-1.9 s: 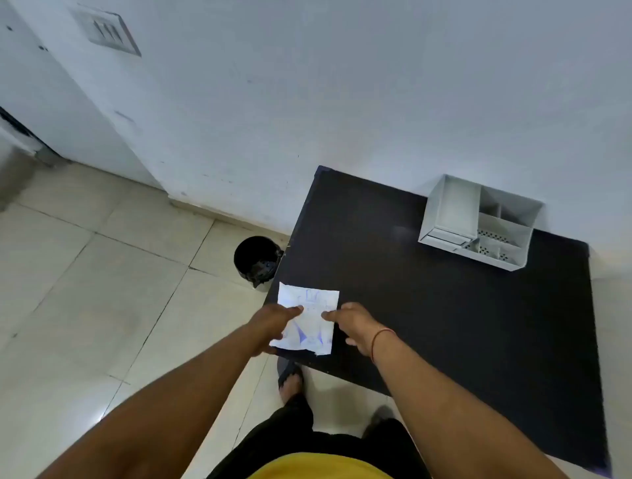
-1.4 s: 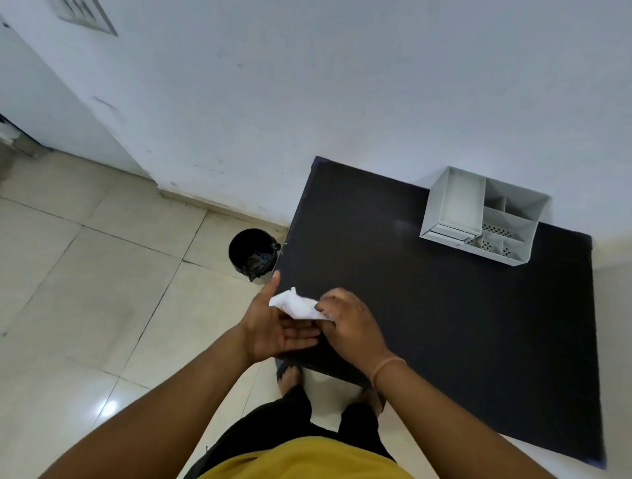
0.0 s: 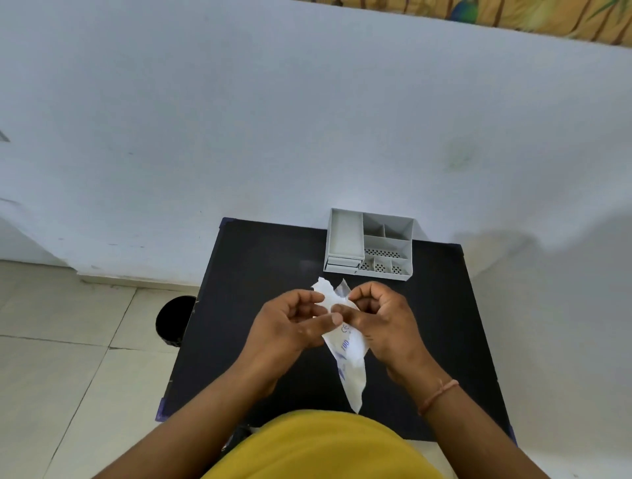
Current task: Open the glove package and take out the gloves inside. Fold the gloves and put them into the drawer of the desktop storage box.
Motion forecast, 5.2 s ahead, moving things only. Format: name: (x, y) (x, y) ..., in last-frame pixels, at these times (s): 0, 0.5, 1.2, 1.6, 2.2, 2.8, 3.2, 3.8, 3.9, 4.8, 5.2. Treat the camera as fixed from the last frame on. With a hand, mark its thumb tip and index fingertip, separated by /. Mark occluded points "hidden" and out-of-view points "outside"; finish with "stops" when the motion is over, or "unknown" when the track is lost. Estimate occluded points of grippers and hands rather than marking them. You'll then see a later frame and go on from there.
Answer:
white paper glove package with blue print: (345, 341) (356, 334) (330, 336) (294, 321) (265, 350) (243, 352) (245, 358) (224, 352) stops
white disposable gloves: hidden hidden hidden hidden hidden (300, 333) (312, 323) (315, 343) (320, 334) (427, 322) (421, 313)
left hand: (340, 318)/(328, 299) (359, 297)/(363, 303) (334, 305)/(332, 314) (262, 274)/(259, 269) (216, 341)/(232, 322) (191, 332)/(199, 341) (216, 331)/(217, 319) (303, 345)/(305, 327) (308, 341)/(307, 318) (407, 321)/(415, 315) (406, 321)/(411, 302)
right hand: (339, 308)/(350, 301) (359, 318)/(373, 301) (341, 319)/(329, 316) (296, 341)/(295, 299) (269, 346)/(254, 349) (324, 336)/(328, 323) (352, 326)/(344, 310) (333, 339)/(333, 334) (355, 316)/(346, 315) (452, 311)/(440, 304) (439, 322)/(436, 304)

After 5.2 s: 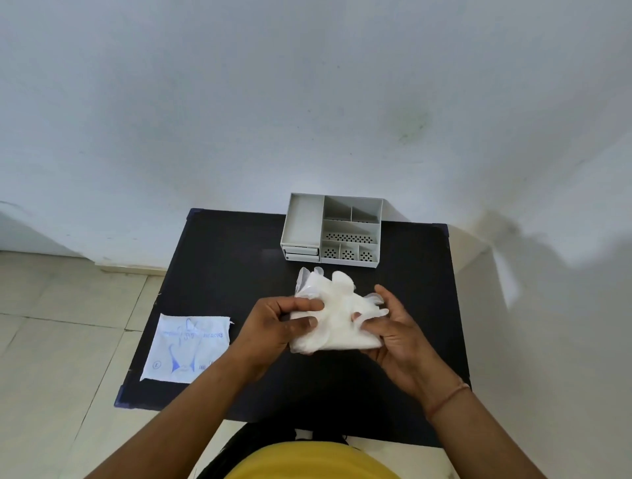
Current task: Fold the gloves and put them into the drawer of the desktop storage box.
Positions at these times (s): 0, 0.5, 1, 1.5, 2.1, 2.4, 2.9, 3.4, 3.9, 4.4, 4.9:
white disposable gloves: (334, 314) (312, 317) (272, 305) (264, 306) (270, 303) (271, 303) (285, 299) (310, 295) (330, 291) (321, 287) (290, 276)
small gray storage box drawer: (301, 251) (301, 251) (301, 251) (301, 251) (301, 251) (301, 251) (301, 251) (301, 251) (298, 248) (287, 260) (252, 222)
left hand: (314, 323)/(321, 302) (299, 322)/(297, 274) (251, 266)/(268, 286) (261, 286)/(260, 297) (266, 290)/(265, 291) (270, 278)/(276, 287) (275, 300)/(283, 284) (287, 252)/(292, 258) (292, 252)/(294, 256) (280, 288)/(280, 289) (281, 277)/(281, 270)
right hand: (353, 324)/(358, 303) (328, 329)/(324, 305) (289, 318)/(286, 293) (277, 308)/(288, 281) (313, 284)/(285, 285) (288, 301)/(285, 291) (319, 282)/(294, 286) (314, 303)/(320, 296) (333, 301)/(340, 294) (322, 295)/(329, 287) (295, 278)/(300, 273)

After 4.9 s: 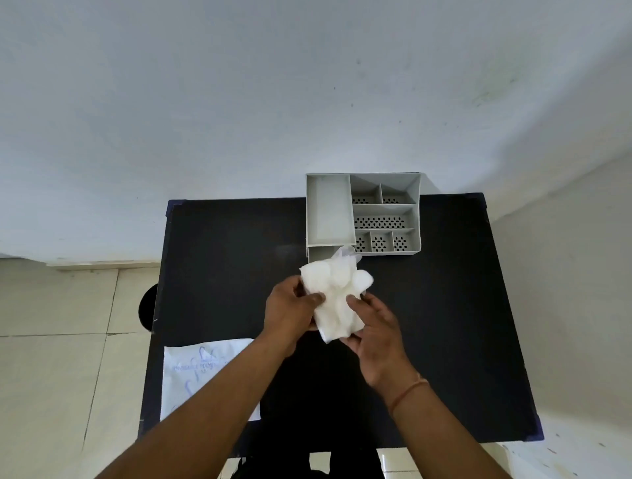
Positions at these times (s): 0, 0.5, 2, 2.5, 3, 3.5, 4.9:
white disposable gloves: (335, 294) (330, 277) (328, 273) (329, 273) (328, 269) (329, 268) (327, 253)
left hand: (322, 295)/(317, 284) (318, 274)/(310, 256) (315, 275)/(314, 263) (317, 273)/(317, 265) (322, 273)/(322, 267) (315, 269)/(321, 253) (309, 262)/(309, 257)
right hand: (346, 300)/(348, 289) (341, 281)/(349, 277) (352, 272)/(348, 270) (353, 278)/(344, 273) (336, 276)/(332, 272) (344, 271)/(337, 256) (338, 256)/(339, 256)

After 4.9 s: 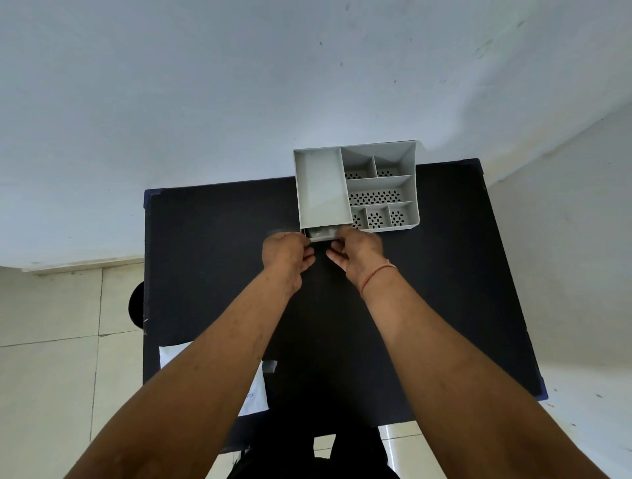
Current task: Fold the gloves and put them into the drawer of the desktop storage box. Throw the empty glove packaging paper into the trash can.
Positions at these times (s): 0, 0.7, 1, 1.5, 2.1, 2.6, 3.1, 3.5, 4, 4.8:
white paper glove package with blue print: (255, 395) (255, 395) (255, 395) (255, 395) (255, 395) (209, 390) (201, 448) outside outside outside
left hand: (305, 245)/(304, 239) (304, 246)/(304, 241) (304, 249)/(303, 243) (302, 238)/(302, 232) (282, 259)/(283, 253) (216, 375)/(203, 367) (215, 411)/(202, 388) (132, 472)/(141, 454) outside/(58, 462) outside
right hand: (335, 237)/(336, 236) (342, 232)/(338, 234) (338, 236)/(341, 241) (343, 234)/(335, 230) (318, 260)/(313, 255) (239, 353)/(250, 325) (201, 405)/(191, 415) (226, 397)/(210, 382) (57, 446)/(59, 418) outside/(3, 331)

